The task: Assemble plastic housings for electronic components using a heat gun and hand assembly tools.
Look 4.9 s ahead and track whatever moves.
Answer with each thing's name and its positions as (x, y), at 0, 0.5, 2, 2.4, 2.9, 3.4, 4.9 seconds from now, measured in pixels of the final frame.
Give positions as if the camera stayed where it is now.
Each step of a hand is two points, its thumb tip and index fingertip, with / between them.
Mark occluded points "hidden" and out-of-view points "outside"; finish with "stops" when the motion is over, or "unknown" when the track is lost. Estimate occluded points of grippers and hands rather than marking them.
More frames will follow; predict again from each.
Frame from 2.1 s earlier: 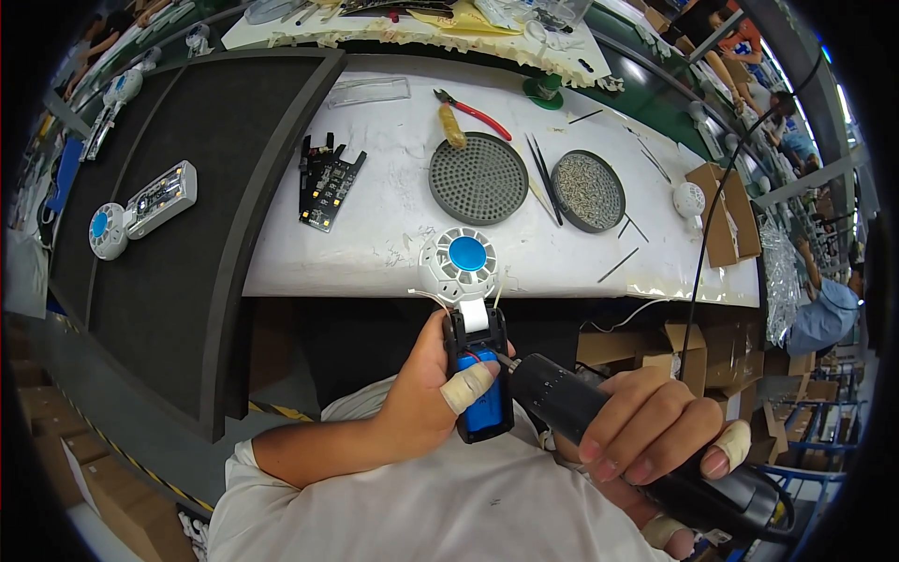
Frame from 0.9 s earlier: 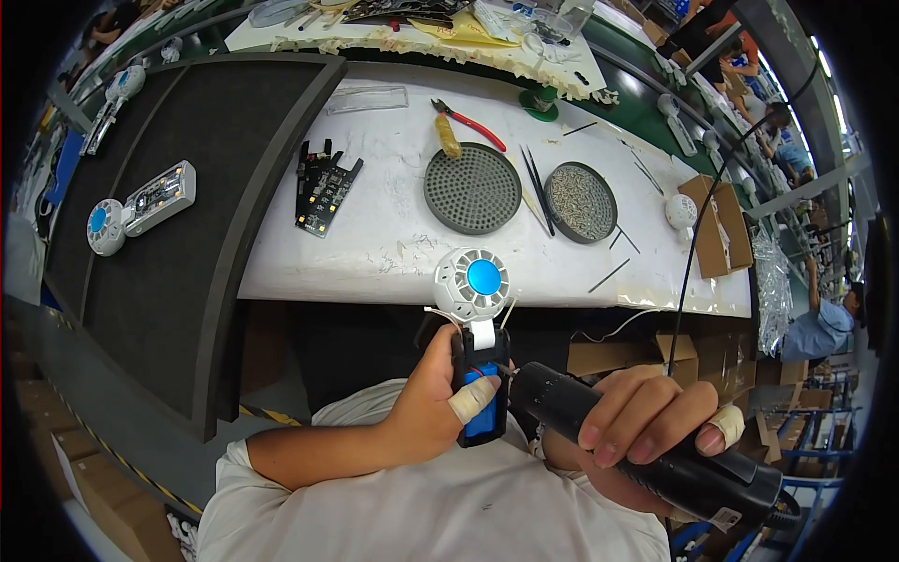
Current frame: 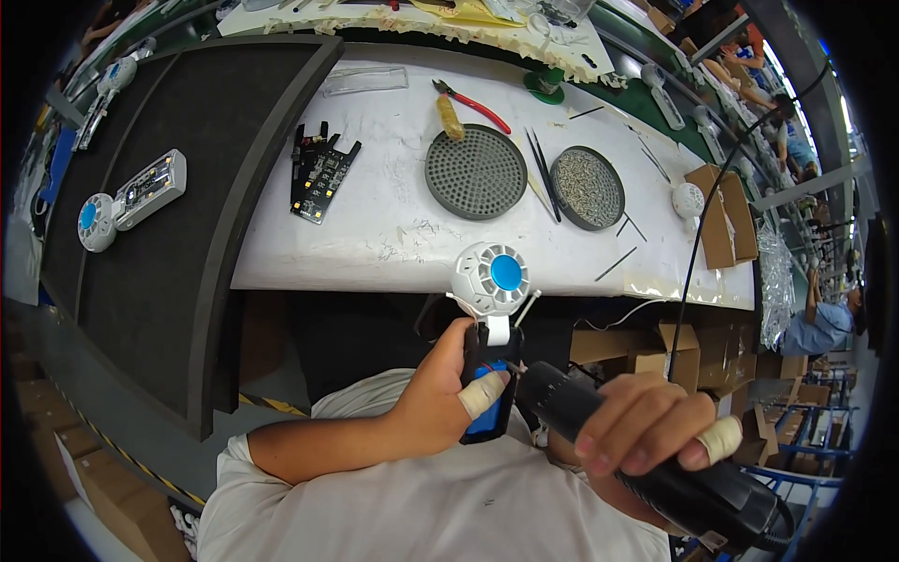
handheld fan with white head and black handle: (496, 337) (494, 339) (495, 347) (505, 355) (505, 351) (488, 343) (444, 214)
black electric screwdriver: (646, 454) (632, 478) (631, 491) (629, 487) (631, 482) (655, 465) (595, 144)
left hand: (502, 375)/(496, 326) (508, 380)/(501, 333) (514, 388)/(503, 343) (507, 399)/(501, 349) (505, 390)/(502, 351) (494, 382)/(494, 344) (455, 222)/(453, 211)
right hand: (687, 539)/(677, 452) (662, 555)/(687, 515) (653, 543)/(661, 505) (634, 547)/(680, 501) (662, 533)/(674, 490) (687, 559)/(698, 476) (552, 211)/(553, 183)

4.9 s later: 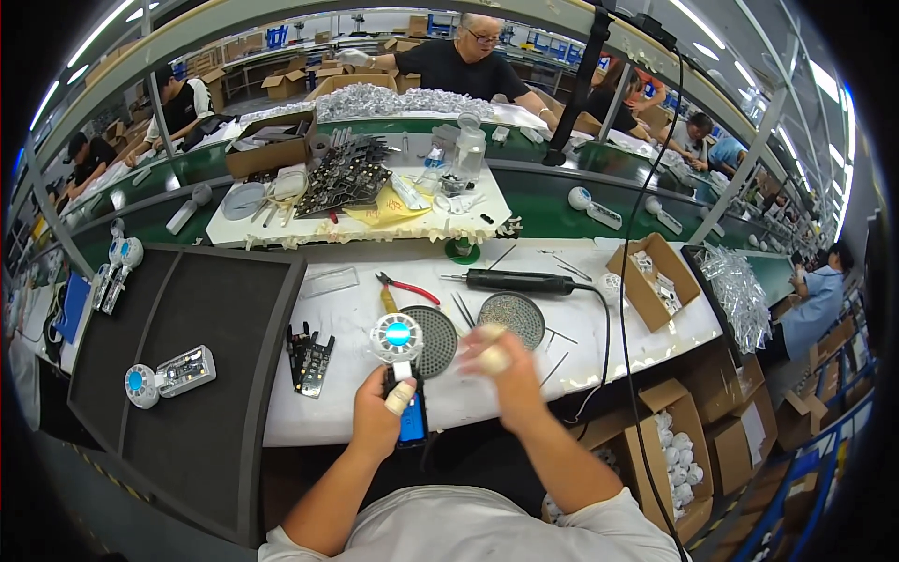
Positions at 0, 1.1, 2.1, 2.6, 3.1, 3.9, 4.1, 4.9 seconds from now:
handheld fan with white head and black handle: (403, 377) (401, 332) (396, 323) (395, 328) (399, 336) (387, 345) (396, 346) (380, 339)
black forked circuit board: (316, 367) hidden hidden hidden hidden (357, 343) (367, 349) (349, 351)
left hand: (411, 381)/(410, 372) (348, 365)/(340, 335) (349, 353)/(330, 331) (346, 350)/(326, 331) (344, 358)/(325, 335) (380, 353)/(361, 319) (385, 357)/(370, 323) (357, 376)/(348, 343)
right hand: (476, 355)/(475, 334) (410, 318)/(404, 288) (367, 316)/(375, 292) (362, 311)/(370, 295) (380, 314)/(375, 295) (377, 328)/(379, 309) (392, 334)/(389, 315) (367, 345)/(367, 334)

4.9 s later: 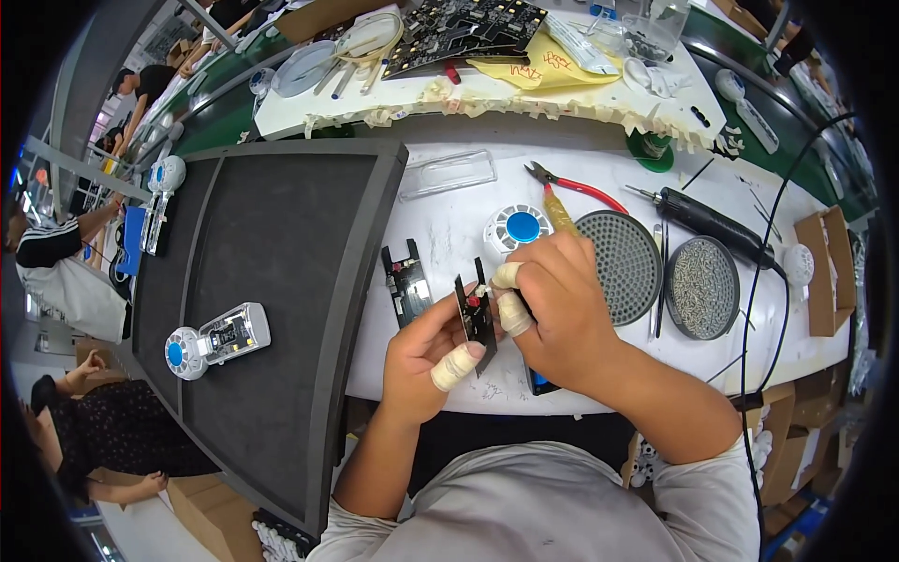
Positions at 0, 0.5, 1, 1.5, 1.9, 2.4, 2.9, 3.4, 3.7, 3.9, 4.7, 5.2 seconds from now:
handheld fan with white head and black handle: (531, 298) (531, 299) (534, 297) (533, 302) (530, 303) (536, 309) (532, 312) (518, 311) (518, 311) (519, 311) (518, 329) (523, 327)
black forked circuit board: (476, 318) (489, 319) (489, 302) (485, 306) (485, 309) (500, 321) (497, 318) (463, 323) (465, 329) (467, 327) (470, 333) (472, 333)
left hand: (483, 347)/(473, 284) (497, 351)/(482, 287) (494, 326)/(488, 272) (496, 321)/(484, 271) (487, 317)/(487, 277) (484, 314)/(504, 291) (491, 324)/(510, 291) (482, 354)/(453, 289) (482, 366)/(460, 300) (487, 362)/(465, 296) (485, 359)/(470, 297) (487, 366)/(470, 304)
right hand: (505, 298)/(508, 285) (520, 293)/(520, 284) (518, 286)/(519, 292) (526, 294)/(518, 299) (515, 294)/(517, 303) (531, 300)/(530, 309) (531, 299)/(533, 306) (560, 288)/(566, 282) (541, 283)/(558, 284) (532, 279)/(551, 281) (504, 325)/(506, 317) (502, 326)/(516, 318)

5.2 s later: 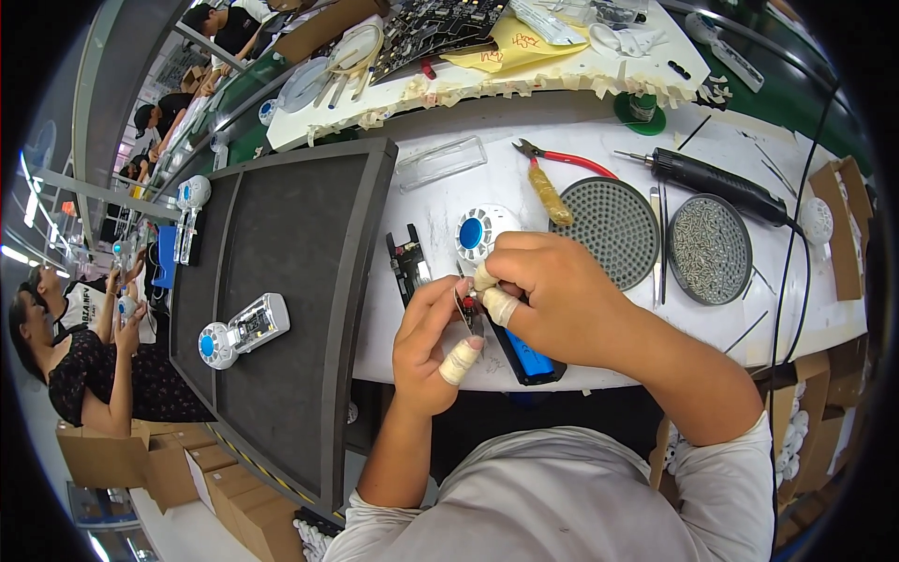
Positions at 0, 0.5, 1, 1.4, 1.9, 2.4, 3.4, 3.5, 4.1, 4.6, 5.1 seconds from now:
handheld fan with white head and black handle: (506, 296) (508, 296) (507, 290) (509, 291) (511, 289) (501, 298) (490, 307) (486, 301) (498, 283) (493, 282) (505, 286)
black forked circuit board: (468, 309) (467, 309) (459, 305) (461, 301) (472, 304) (467, 310) (498, 297) (489, 294) (470, 294) (470, 300) (482, 295)
left hand: (485, 341)/(463, 281) (482, 340)/(457, 282) (470, 342)/(449, 281) (462, 344)/(452, 283) (474, 334)/(471, 280) (468, 330)/(454, 273) (506, 316)/(490, 260) (492, 317)/(477, 262) (478, 326)/(461, 270) (475, 329)/(464, 279) (491, 324)/(483, 275)
right hand: (493, 299)/(506, 291) (496, 299)/(504, 290) (495, 305)/(493, 296) (495, 310)/(492, 302) (503, 298)/(496, 296) (531, 280)/(527, 270) (535, 309)/(525, 301) (529, 310)/(520, 302) (508, 294)/(505, 285) (508, 293)/(507, 283) (501, 285)/(517, 281)

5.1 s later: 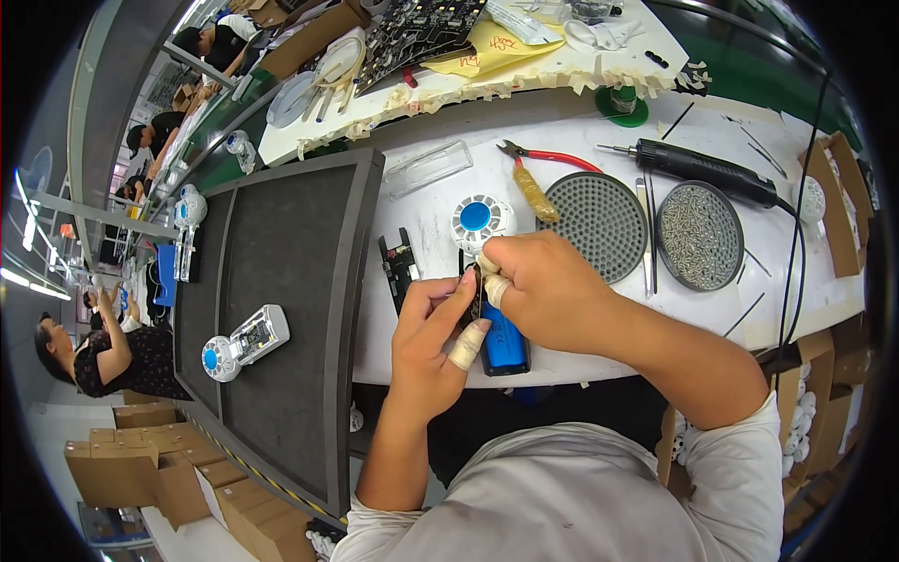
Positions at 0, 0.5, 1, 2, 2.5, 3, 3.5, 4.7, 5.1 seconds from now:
handheld fan with white head and black handle: (493, 284) (488, 281) (447, 290) (435, 268) (447, 281) (444, 287) (465, 276) (424, 249) (444, 269)
black forked circuit board: (473, 295) (471, 302) (478, 341) (462, 308) (462, 311) (457, 319) (479, 336) (457, 299) (466, 317)
left hand: (484, 323)/(473, 275) (484, 313)/(445, 259) (438, 286)/(464, 264) (415, 307)/(448, 235) (482, 348)/(462, 248) (470, 334)/(465, 263) (474, 321)/(471, 254) (441, 263)/(452, 226) (468, 281)/(457, 249)
right hand: (490, 284)/(506, 280) (484, 298)/(512, 296) (494, 342)/(493, 330) (467, 338)/(462, 288) (477, 339)/(482, 297) (474, 307)/(479, 254) (466, 304)/(468, 262) (480, 264)/(469, 217) (480, 295)/(466, 251)

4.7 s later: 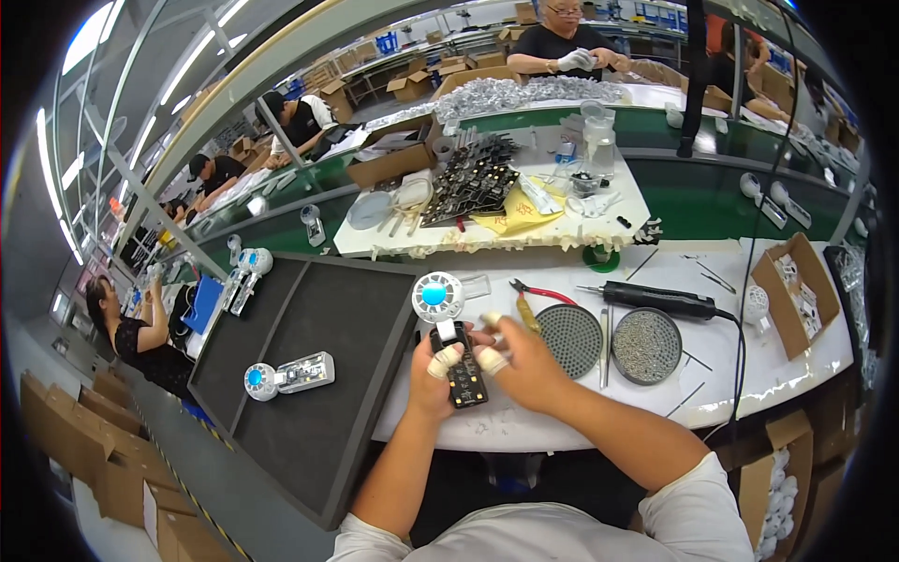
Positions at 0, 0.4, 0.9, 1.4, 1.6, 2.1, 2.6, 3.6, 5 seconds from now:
handheld fan with white head and black handle: (448, 337) (458, 354) (447, 346) (423, 336) (433, 331) (446, 333) (446, 342) (476, 313) (480, 313)
black forked circuit board: (464, 374) (467, 389) (465, 380) (449, 367) (459, 363) (468, 362) (465, 368) (485, 346) (489, 347)
left hand: (458, 346)/(468, 327) (473, 364)/(468, 345) (469, 352)/(464, 338) (437, 339)/(442, 325) (441, 336)/(450, 321) (443, 340)/(463, 325) (411, 304)/(449, 293) (449, 269)/(470, 259) (457, 271)/(473, 260)
right hand: (483, 353)/(480, 323) (479, 373)/(475, 344) (477, 371)/(477, 338) (463, 392)/(463, 377) (458, 391)/(456, 365) (469, 389)/(463, 352) (472, 375)/(467, 357) (486, 357)/(492, 328) (492, 355)/(496, 322)

